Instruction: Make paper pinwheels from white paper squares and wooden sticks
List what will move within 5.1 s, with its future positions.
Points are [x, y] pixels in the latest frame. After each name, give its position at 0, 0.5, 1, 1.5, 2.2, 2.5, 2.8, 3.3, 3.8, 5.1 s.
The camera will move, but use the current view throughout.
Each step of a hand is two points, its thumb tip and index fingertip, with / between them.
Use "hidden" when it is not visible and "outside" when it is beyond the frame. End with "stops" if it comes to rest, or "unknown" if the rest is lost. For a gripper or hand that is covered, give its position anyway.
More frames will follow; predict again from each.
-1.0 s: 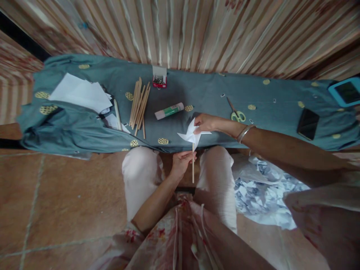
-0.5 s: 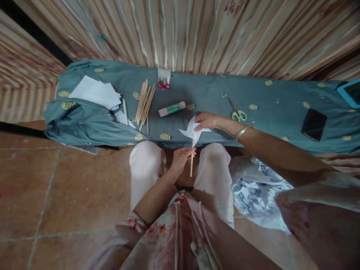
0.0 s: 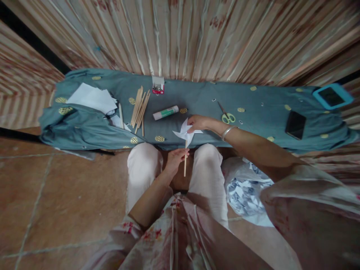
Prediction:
white paper pinwheel on a wooden stick: [187, 137] [188, 136] [187, 136] [187, 136] [187, 136] [188, 134] [193, 132] [209, 114] [208, 100] [208, 92]
left hand: [190, 149]/[189, 151] [191, 149]/[190, 151] [192, 149]/[191, 152] [193, 148]/[192, 151] [191, 149]/[191, 151] [191, 148]/[191, 151] [196, 148]/[195, 150] [214, 130]/[210, 134] [211, 114]/[207, 118] [204, 111]/[200, 115]
right hand: [185, 134]/[188, 132] [186, 134]/[188, 132] [187, 134]/[188, 132] [187, 134]/[188, 130] [186, 134]/[189, 130] [186, 128]/[189, 129] [194, 116]/[195, 120] [222, 97]/[208, 104] [232, 85]/[217, 94] [202, 102]/[203, 99]

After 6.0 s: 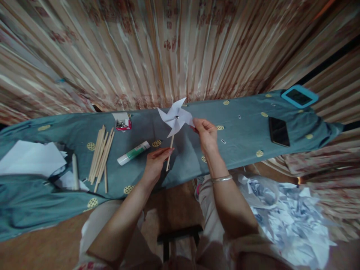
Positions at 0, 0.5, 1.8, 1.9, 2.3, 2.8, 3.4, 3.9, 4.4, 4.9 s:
right hand: [193, 117]/[192, 124] [186, 123]/[188, 127] [174, 131]/[179, 140] [173, 131]/[179, 140] [174, 130]/[179, 140] [195, 117]/[196, 129] [194, 120]/[195, 124] [191, 122]/[192, 127] [186, 125]/[188, 130] [179, 127]/[184, 133]

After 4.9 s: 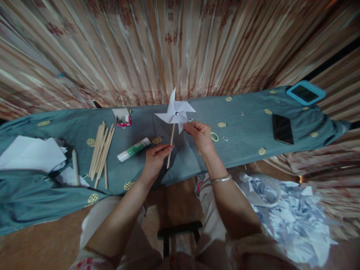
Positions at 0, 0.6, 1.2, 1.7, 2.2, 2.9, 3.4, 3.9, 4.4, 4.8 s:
right hand: [180, 123]/[185, 129] [176, 126]/[182, 132] [173, 129]/[179, 136] [190, 122]/[191, 133] [196, 120]/[197, 126] [187, 124]/[191, 133] [183, 126]/[187, 133] [181, 127]/[184, 134] [181, 127]/[181, 135] [203, 112]/[202, 119]

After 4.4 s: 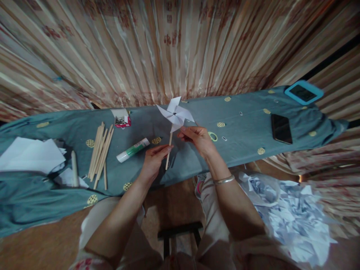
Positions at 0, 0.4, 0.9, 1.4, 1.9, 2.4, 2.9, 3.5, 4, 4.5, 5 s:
white paper pinwheel on a wooden stick: [174, 120] [180, 123] [183, 125] [181, 124] [178, 123] [177, 122] [177, 122] [177, 122] [177, 121] [178, 123] [181, 124]
left hand: [174, 147]/[172, 146] [178, 150]/[177, 150] [180, 152]/[178, 152] [178, 151]/[177, 150] [177, 149]/[176, 149] [177, 149]/[175, 148] [177, 149]/[175, 148] [176, 148]/[175, 148] [176, 148]/[174, 148] [177, 149]/[176, 149] [179, 151]/[178, 151]
right hand: [180, 127]/[180, 136] [202, 113]/[201, 119] [193, 116]/[195, 123] [189, 119]/[191, 125] [185, 122]/[187, 127] [182, 125]/[182, 130] [190, 116]/[181, 129] [183, 121]/[180, 130] [177, 123]/[177, 135] [193, 112]/[189, 120] [193, 114]/[196, 115]

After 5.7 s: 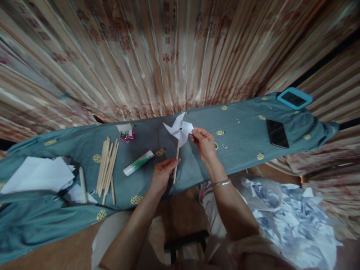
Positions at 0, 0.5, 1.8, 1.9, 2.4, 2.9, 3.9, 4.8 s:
white paper pinwheel on a wooden stick: [181, 135] [177, 134] [174, 134] [174, 134] [175, 134] [168, 137] [174, 141] [225, 115]
left hand: [182, 161]/[179, 160] [180, 159]/[178, 159] [178, 159]/[176, 158] [179, 159]/[177, 158] [179, 159]/[177, 158] [178, 159]/[177, 159] [181, 160]/[182, 163] [184, 165]/[188, 165]
right hand: [190, 130]/[192, 130] [188, 132]/[190, 133] [179, 139]/[184, 145] [178, 139]/[184, 146] [177, 141]/[181, 147] [171, 146]/[174, 150] [176, 149]/[181, 153] [230, 124]/[235, 125]

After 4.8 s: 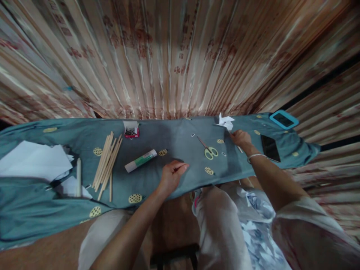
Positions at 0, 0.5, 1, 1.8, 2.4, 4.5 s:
left hand: [187, 166]/[190, 167] [188, 167]/[191, 168] [189, 168]/[192, 169] [168, 178]/[170, 178] [124, 170]/[124, 164] unknown
right hand: [230, 134]/[233, 136] [233, 129]/[239, 129] [236, 131]/[239, 130] [172, 154]/[173, 151] stops

